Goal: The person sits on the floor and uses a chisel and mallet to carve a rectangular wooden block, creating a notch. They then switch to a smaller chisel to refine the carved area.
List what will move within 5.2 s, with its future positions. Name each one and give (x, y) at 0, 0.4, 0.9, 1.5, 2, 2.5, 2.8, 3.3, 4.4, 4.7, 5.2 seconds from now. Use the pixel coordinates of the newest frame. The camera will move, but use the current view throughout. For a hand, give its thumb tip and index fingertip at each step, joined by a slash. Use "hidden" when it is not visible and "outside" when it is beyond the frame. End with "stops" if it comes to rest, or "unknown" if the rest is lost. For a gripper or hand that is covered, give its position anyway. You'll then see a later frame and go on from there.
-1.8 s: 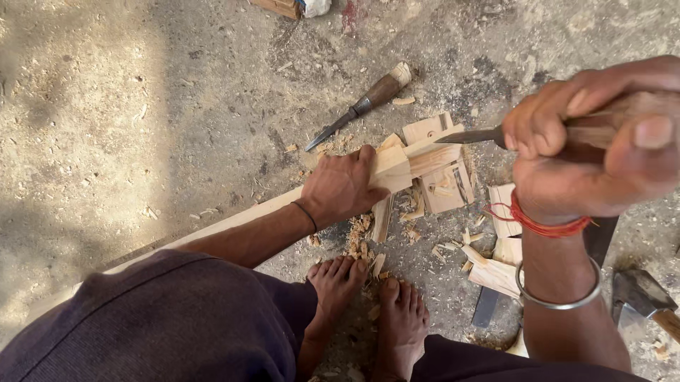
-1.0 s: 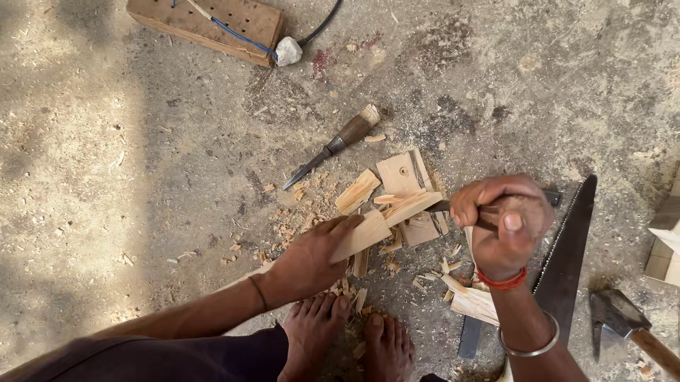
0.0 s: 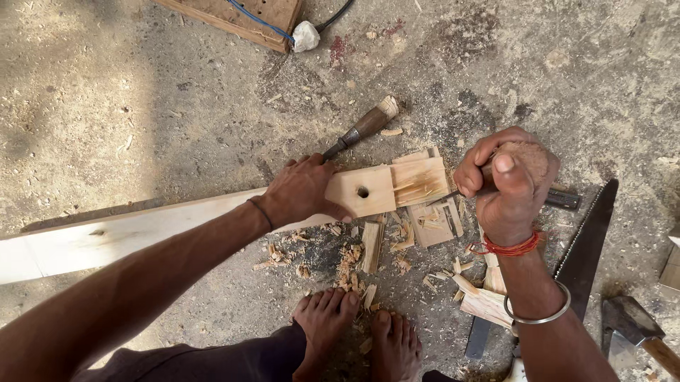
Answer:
long pale wooden plank with a hole and tenon: (207, 212) (222, 221) (218, 219) (217, 223) (218, 220) (216, 224) stops
large chisel with brown wooden handle: (489, 176) (571, 173) (489, 166) (554, 177) (493, 177) (555, 187) (544, 187) (532, 179) (479, 172) (522, 179) (474, 184)
left hand: (348, 225)/(332, 180) (353, 216)/(335, 191) (354, 213)/(336, 188) (355, 214)/(337, 184) (355, 213)/(337, 184) stops
right hand: (508, 164)/(486, 168) (661, 176)/(569, 154) (580, 167)/(534, 142) (585, 180)/(545, 171) (560, 161)/(529, 144) (639, 189)/(575, 170) (560, 187)/(538, 175) (601, 191)/(539, 162) (537, 166)/(518, 149) (612, 219)/(544, 177) (532, 159)/(501, 147)

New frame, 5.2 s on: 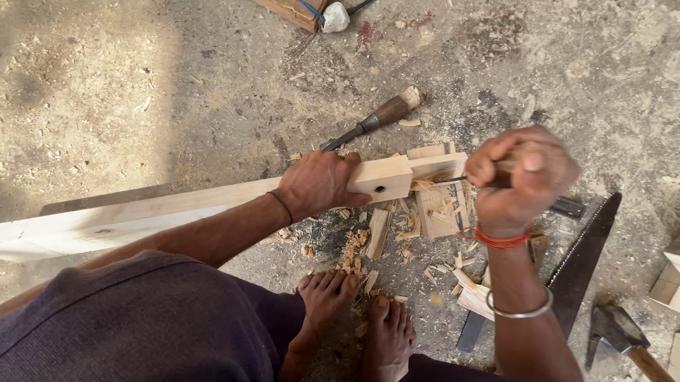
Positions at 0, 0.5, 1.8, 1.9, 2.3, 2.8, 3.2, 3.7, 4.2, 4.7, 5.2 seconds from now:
large chisel with brown wooden handle: (494, 173) (549, 170) (475, 169) (486, 171) (503, 168) (534, 171) (486, 166) (503, 161) (551, 162) (497, 162) (467, 173)
right hand: (556, 151)/(525, 139) (581, 181)/(529, 158) (538, 166)/(509, 150) (545, 162)/(516, 150) (577, 178)/(538, 150) (628, 176)/(562, 156) (611, 153)/(545, 143) (582, 156)/(526, 142) (588, 180)/(527, 150) (561, 155)/(517, 138) (544, 138)/(504, 130)

